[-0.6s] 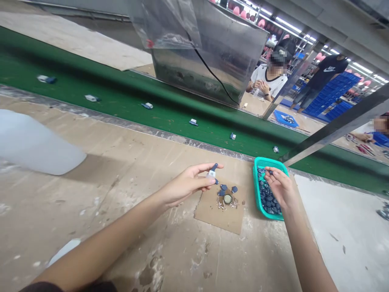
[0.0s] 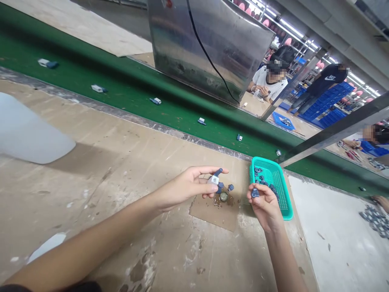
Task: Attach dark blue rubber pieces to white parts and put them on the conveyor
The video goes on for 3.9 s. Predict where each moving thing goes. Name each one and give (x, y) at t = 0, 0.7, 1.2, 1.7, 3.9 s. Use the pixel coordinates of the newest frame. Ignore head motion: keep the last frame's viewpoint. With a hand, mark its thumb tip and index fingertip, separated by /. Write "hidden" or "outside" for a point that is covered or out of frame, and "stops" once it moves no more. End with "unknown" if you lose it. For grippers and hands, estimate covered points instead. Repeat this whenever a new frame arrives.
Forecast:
white and blue plastic part: (215, 178) (221, 194) (220, 199) (227, 231) (262, 149)
dark blue rubber piece: (255, 193) (230, 188) (229, 197) (233, 232) (264, 151)
left hand: (221, 189)/(227, 172) (223, 205)/(228, 189) (222, 203)/(228, 192) (224, 223)/(241, 218) (275, 146)/(273, 143)
right hand: (255, 199)/(258, 187) (227, 199)/(221, 199) (232, 201)/(244, 202) (244, 234)/(224, 200) (268, 198)/(263, 194)

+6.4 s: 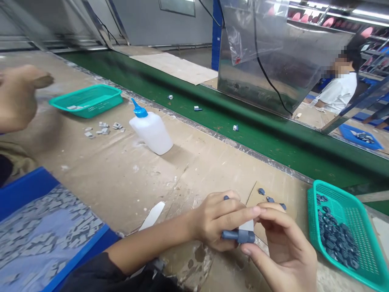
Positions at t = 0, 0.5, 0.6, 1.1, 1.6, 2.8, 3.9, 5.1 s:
white and blue plastic part: (241, 233) (239, 173) stops
bunch of white and blue parts: (226, 200) (220, 170) (219, 168) (236, 178) (231, 179) stops
white and blue plastic part: (198, 108) (198, 108) (198, 108) (198, 108) (198, 108) (234, 167) (284, 203) (294, 229)
dark blue rubber piece: hidden hidden hidden hidden hidden (332, 210) (286, 212) (288, 227)
left hand: (245, 238)/(268, 214) (220, 174)/(224, 164) (222, 177)/(226, 168) (227, 178)/(236, 164) (261, 146)/(263, 138) (223, 171)/(229, 163) (265, 213)/(266, 191) (287, 227)/(295, 237)
right hand: (247, 245)/(257, 220) (240, 174)/(241, 169) (256, 178)/(256, 171) (326, 225)/(317, 216) (321, 218)/(313, 213) (338, 214)/(336, 209) (291, 217)/(292, 211) (285, 239)/(297, 235)

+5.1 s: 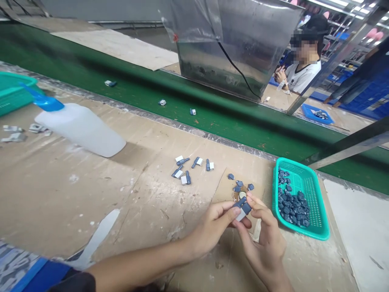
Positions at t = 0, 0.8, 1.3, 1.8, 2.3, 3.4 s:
white and blue plastic part: (241, 211) (248, 141) (275, 141) stops
dark blue rubber piece: (246, 208) (250, 139) (273, 140) stops
white and blue plastic part: (193, 112) (193, 112) (193, 112) (193, 112) (229, 123) (235, 200)
dark blue rubber piece: hidden hidden hidden hidden (288, 188) (250, 198)
left hand: (243, 209)/(252, 215) (243, 142)/(244, 128) (203, 138)/(208, 131) unknown
right hand: (243, 219)/(249, 215) (284, 195)/(280, 190) unknown

